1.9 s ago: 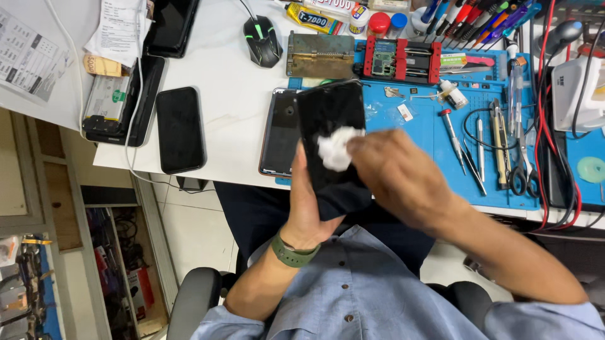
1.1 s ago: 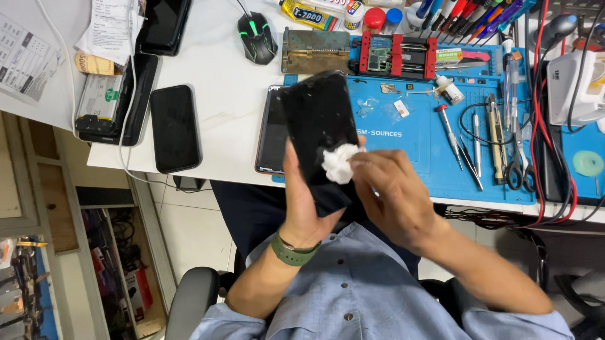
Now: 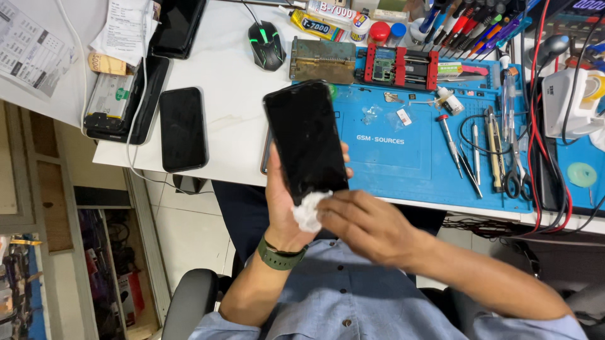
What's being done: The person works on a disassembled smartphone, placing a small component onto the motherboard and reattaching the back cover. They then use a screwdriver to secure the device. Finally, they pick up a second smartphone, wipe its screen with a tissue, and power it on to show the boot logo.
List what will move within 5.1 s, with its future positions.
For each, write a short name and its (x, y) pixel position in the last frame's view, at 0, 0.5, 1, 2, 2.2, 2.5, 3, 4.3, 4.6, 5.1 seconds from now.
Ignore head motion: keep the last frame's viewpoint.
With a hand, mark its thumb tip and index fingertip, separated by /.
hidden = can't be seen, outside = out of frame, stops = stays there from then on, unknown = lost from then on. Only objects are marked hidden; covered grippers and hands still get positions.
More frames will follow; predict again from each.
black realme smartphone: (305, 144) (320, 159) (285, 130) (356, 137) (349, 135) (352, 135) (354, 141) (365, 157) (355, 154) (363, 159)
small crumpled white tissue wad: (310, 211) (320, 209) (375, 192) (530, 130) stops
flat folded white tissue: hidden hidden hidden hidden outside outside outside (596, 136) (433, 165) (427, 159)
left hand: (275, 153)/(335, 147) (292, 159)/(343, 157) (256, 132)/(310, 117) (332, 134)/(362, 131) (328, 130)/(361, 127) (329, 130)/(364, 128) (331, 132)/(371, 131) (340, 146)/(377, 143) (332, 144)/(367, 139) (338, 149)/(374, 145)
right hand: (335, 223)/(322, 213) (346, 233)/(332, 216) (401, 201)/(392, 198) (408, 140)/(399, 154) (413, 136)/(403, 152) (413, 148)/(407, 154) (571, 145)/(567, 129) (565, 176)/(578, 162) (481, 189)/(472, 178) (428, 184)/(423, 176)

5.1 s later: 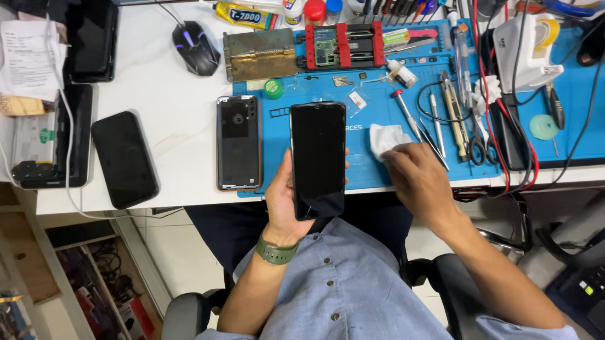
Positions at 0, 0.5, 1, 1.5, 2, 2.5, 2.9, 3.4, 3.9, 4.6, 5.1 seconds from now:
black realme smartphone: (318, 161) (319, 161) (320, 164) (321, 163) (319, 161) (395, 105) (408, 162) (378, 163) (376, 185) (356, 192) (331, 170)
small crumpled white tissue wad: (486, 93) (486, 93) (486, 93) (486, 93) (486, 93) (531, 92) (453, 166) (418, 203) (451, 186) (387, 158) (296, 240)
flat folded white tissue: (389, 142) outside (592, 95) outside (588, 97) stops
left hand: (289, 155)/(326, 143) (291, 157)/(335, 146) (291, 160)/(334, 148) (295, 159)/(337, 147) (286, 150)/(341, 138) (364, 105)/(414, 86) (384, 158)/(413, 153) (350, 161)/(388, 166) (353, 179)/(387, 168) (322, 175)/(359, 165) (302, 176)/(335, 168)
right hand: (394, 167)/(388, 160) outside (604, 116)/outside outside/(604, 105) (548, 107)/(550, 96) (545, 94)/(553, 78) (444, 198)/(447, 182) (415, 239)/(401, 215) (433, 236)/(430, 211) (388, 188)/(380, 181) (319, 248)/(306, 244)

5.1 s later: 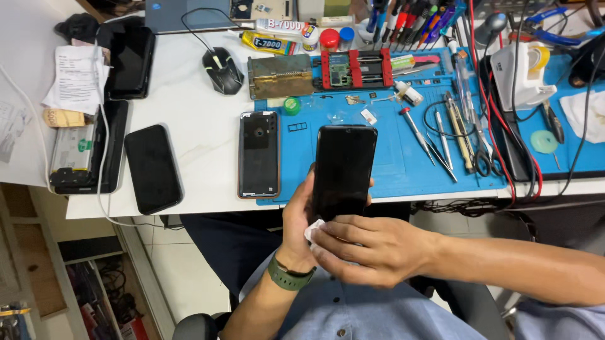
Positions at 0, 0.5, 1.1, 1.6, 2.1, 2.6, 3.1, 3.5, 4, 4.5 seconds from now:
black realme smartphone: (341, 179) (335, 191) (317, 172) (293, 158) (333, 200) (334, 204) (335, 209) (342, 208) (346, 208) (347, 209)
small crumpled white tissue wad: (315, 231) (328, 142) (334, 154) (440, 125) (422, 70) stops
left hand: (314, 185)/(345, 178) (307, 176)/(330, 168) (287, 168)/(322, 159) (264, 159)/(303, 139) (307, 189)/(350, 185) (307, 192)/(352, 188) (309, 193)/(350, 187) (319, 190)/(363, 188) (322, 192)/(369, 193) (322, 192)/(369, 191)
right hand: (335, 241)/(322, 239) (335, 174)/(325, 172) (340, 168)/(330, 161) (430, 147)/(448, 127) (361, 200)/(330, 129) (357, 203)/(326, 140) (361, 208)/(327, 148) (367, 207)/(336, 147) (371, 206)/(343, 147) (371, 206)/(344, 146)

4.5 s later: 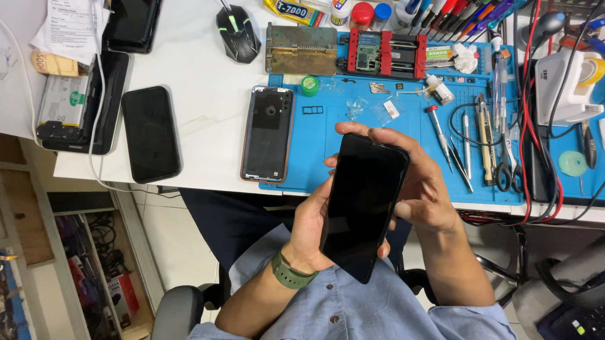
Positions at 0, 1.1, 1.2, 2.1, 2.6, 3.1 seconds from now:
right hand: (398, 212)/(377, 139) (393, 210)/(372, 139) (394, 210)/(372, 139) (394, 209)/(374, 134) (396, 201)/(376, 129) (398, 199)/(380, 128)

